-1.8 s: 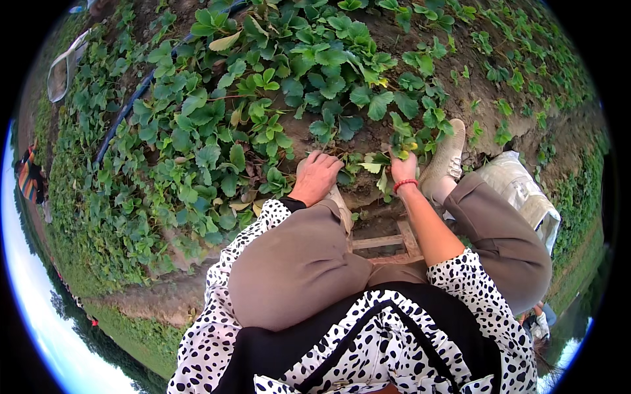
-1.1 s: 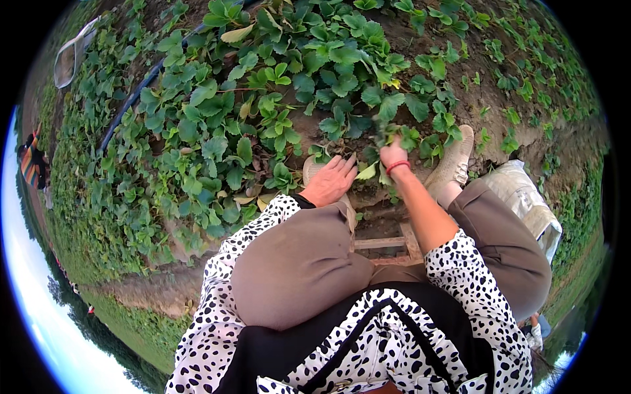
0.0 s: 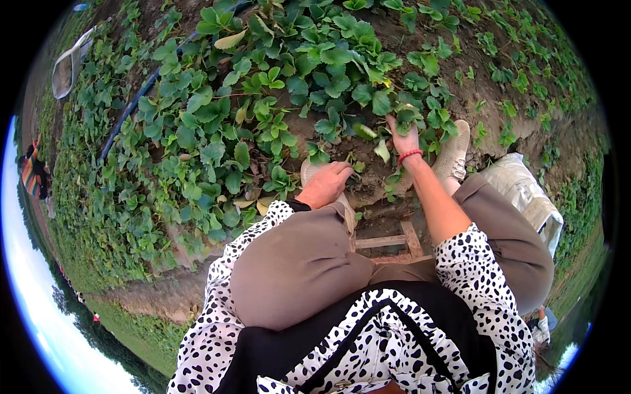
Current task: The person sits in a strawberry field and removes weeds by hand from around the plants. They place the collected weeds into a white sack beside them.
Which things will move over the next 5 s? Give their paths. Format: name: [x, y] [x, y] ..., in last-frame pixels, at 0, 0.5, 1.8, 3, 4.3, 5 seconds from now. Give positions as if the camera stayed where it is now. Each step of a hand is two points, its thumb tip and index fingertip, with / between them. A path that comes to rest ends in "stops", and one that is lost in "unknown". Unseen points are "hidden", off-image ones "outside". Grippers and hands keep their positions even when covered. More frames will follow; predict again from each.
bunch of green and yellowed leaves: [394, 126] [359, 157] [351, 152] [425, 155] [368, 159] [410, 152]
left hand: [343, 179]/[350, 172] [336, 146]/[337, 141] [337, 152]/[343, 142] [353, 155]/[358, 145] [369, 183]/[396, 147] [503, 153]/[511, 128]
right hand: [387, 116]/[389, 120] [352, 163]/[362, 151] [362, 147]/[363, 143] [419, 157]/[421, 150] [370, 164]/[366, 160] [395, 156]/[395, 141]

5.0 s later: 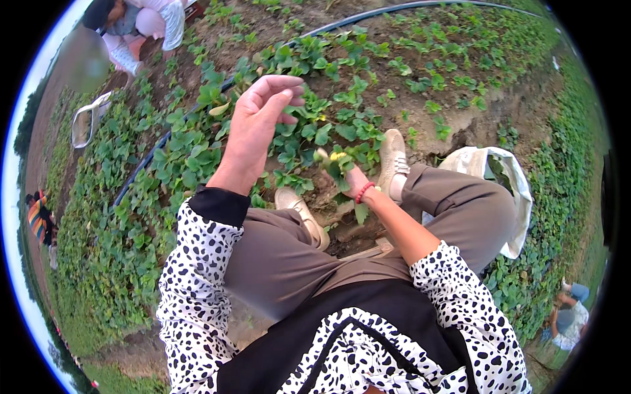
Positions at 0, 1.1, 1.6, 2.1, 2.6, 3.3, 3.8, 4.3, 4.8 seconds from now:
left hand: [290, 91]/[300, 83] [266, 102]/[273, 96] [267, 94]/[275, 89] [312, 125]/[319, 117] [288, 143]/[294, 136] [312, 139]/[324, 132] [297, 138]/[304, 132] [289, 140]/[297, 136] [290, 142]/[296, 138]
right hand: [326, 174]/[323, 164] [469, 185]/[469, 182] [447, 137]/[442, 131] [335, 131]/[326, 124] [358, 133]/[348, 121] [353, 125]/[348, 122] [353, 123]/[356, 119] [347, 120]/[348, 119] [346, 123]/[349, 121]

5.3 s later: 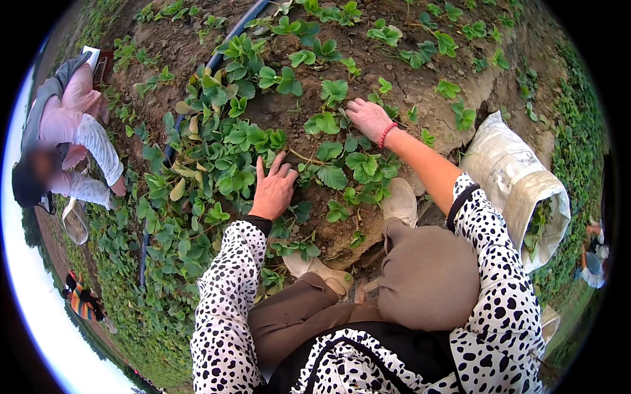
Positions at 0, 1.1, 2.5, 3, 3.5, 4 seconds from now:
small pale green weed: [344, 115] [553, 189] hidden hidden hidden hidden
left hand: [288, 184]/[294, 175] [281, 196]/[286, 186] [280, 174]/[274, 162] [289, 159]/[279, 136] [304, 166]/[308, 148] [319, 168]/[317, 148]
right hand: [353, 120]/[352, 116] [540, 187]/[544, 177] [304, 142]/[300, 134] [308, 152]/[305, 144] [298, 122]/[291, 120] [296, 145]/[295, 143]

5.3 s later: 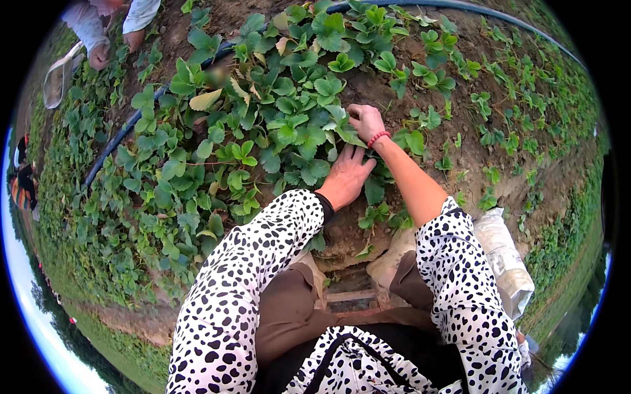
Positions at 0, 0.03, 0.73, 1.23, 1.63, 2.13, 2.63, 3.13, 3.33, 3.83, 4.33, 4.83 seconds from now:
bunch of broad green leaves: [340, 123] [341, 122] [373, 38] [382, 116] [374, 117] [374, 127] [383, 123] [376, 164] [361, 159] [352, 155] [366, 142] [375, 136]
left hand: [357, 173]/[371, 160] [357, 173]/[371, 161] [355, 177]/[371, 163] [350, 123]/[355, 104] [351, 121]/[353, 102] [349, 118]/[347, 99] [349, 125]/[351, 92] [319, 140]/[319, 132] [326, 154]/[326, 148] [339, 136]/[338, 123] [335, 129]/[333, 121] [339, 129]/[335, 121]
right hand: [345, 119]/[347, 115] [345, 120]/[347, 116] [368, 68]/[368, 69] [374, 131]/[371, 135] [352, 139]/[360, 139] [343, 137]/[348, 142] [348, 131]/[349, 136] [373, 158]/[369, 157] [351, 150]/[348, 149] [340, 140]/[342, 133] [352, 140]/[355, 133] [362, 136]/[363, 131]

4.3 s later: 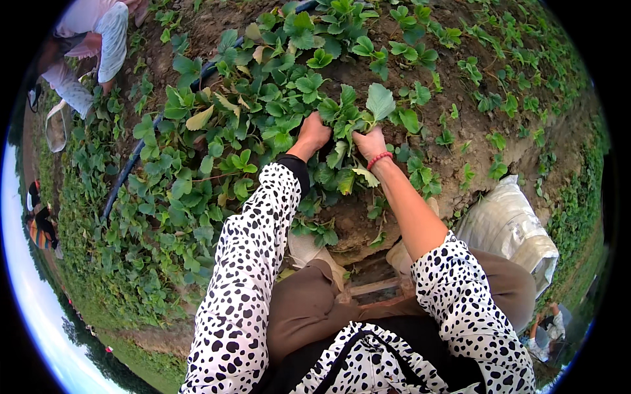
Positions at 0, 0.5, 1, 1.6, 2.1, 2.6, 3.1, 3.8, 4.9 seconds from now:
bunch of broad green leaves: [363, 130] [372, 123] [394, 134] [376, 128] [350, 131] [411, 124] [514, 177] [536, 246] [536, 244]
left hand: [332, 124]/[328, 116] [335, 122]/[330, 115] [337, 129]/[334, 119] [337, 144]/[344, 125] [332, 145]/[338, 124] [327, 123]/[332, 111] [461, 143]/[465, 111] [380, 200]/[387, 170] [354, 213]/[362, 187]
right hand: [348, 131]/[351, 124] [358, 126]/[360, 120] [389, 133]/[395, 125] [370, 122]/[371, 116] [343, 112]/[344, 100] [397, 122]/[402, 118] [523, 193]/[523, 163] [519, 268]/[533, 266] [534, 256]/[534, 249]

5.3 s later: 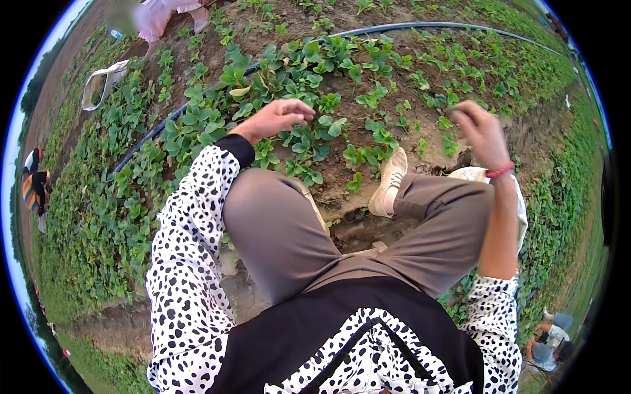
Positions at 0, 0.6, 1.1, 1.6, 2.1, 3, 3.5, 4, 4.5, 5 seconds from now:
thin leafy green sprig: hidden [335, 128] [335, 128] [335, 128] [346, 124] [354, 144] [355, 145] [372, 153] [355, 162] [347, 135]
left hand: [306, 118]/[315, 114] [300, 172]/[307, 161] [301, 171]/[304, 165] [308, 180]/[307, 174] [304, 152]/[308, 141] [329, 146]/[337, 140] [338, 142]/[343, 135] [344, 141]/[346, 134] [340, 137]/[340, 132] [339, 156]/[343, 147]
right hand: [458, 119]/[456, 118] [321, 163]/[313, 159] [336, 163]/[336, 161] [322, 155]/[319, 150] [336, 138]/[333, 128] [349, 151]/[348, 146] [355, 146]/[353, 148] [365, 149]/[366, 152] [353, 157]/[354, 158] [346, 146]/[346, 152]

